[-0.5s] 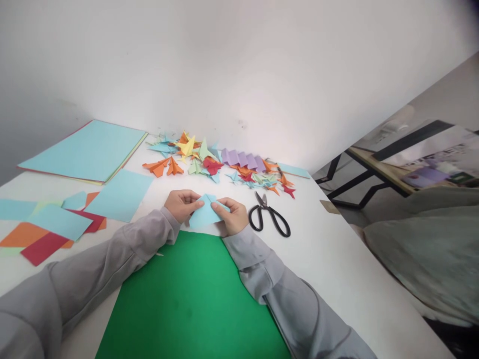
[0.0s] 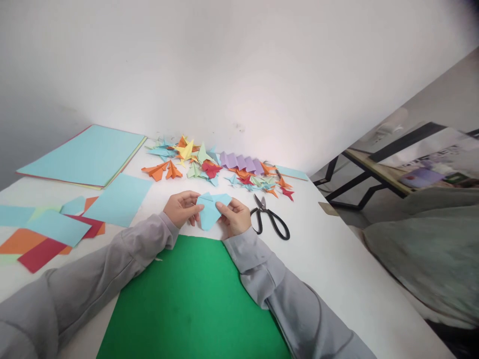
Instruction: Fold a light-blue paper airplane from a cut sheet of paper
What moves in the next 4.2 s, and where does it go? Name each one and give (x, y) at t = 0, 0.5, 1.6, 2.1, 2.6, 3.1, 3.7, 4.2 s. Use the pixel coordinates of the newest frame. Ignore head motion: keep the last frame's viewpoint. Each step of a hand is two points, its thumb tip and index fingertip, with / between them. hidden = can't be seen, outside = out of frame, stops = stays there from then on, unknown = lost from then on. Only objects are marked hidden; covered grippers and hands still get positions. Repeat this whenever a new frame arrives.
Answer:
folded light-blue paper: (211, 209) (210, 207) (205, 215) (205, 212) (205, 214) stops
left hand: (208, 207)/(203, 202) (197, 192)/(199, 190) (205, 209)/(207, 201) (203, 210)/(203, 202) (206, 213)/(205, 205) (207, 210)/(203, 206) (206, 207)/(203, 203) (206, 205)/(201, 204)
right hand: (216, 203)/(217, 201) (218, 213)/(212, 209) (214, 208)/(212, 204) (212, 212)/(211, 206) (208, 214)/(210, 207) (209, 209)/(212, 209) stops

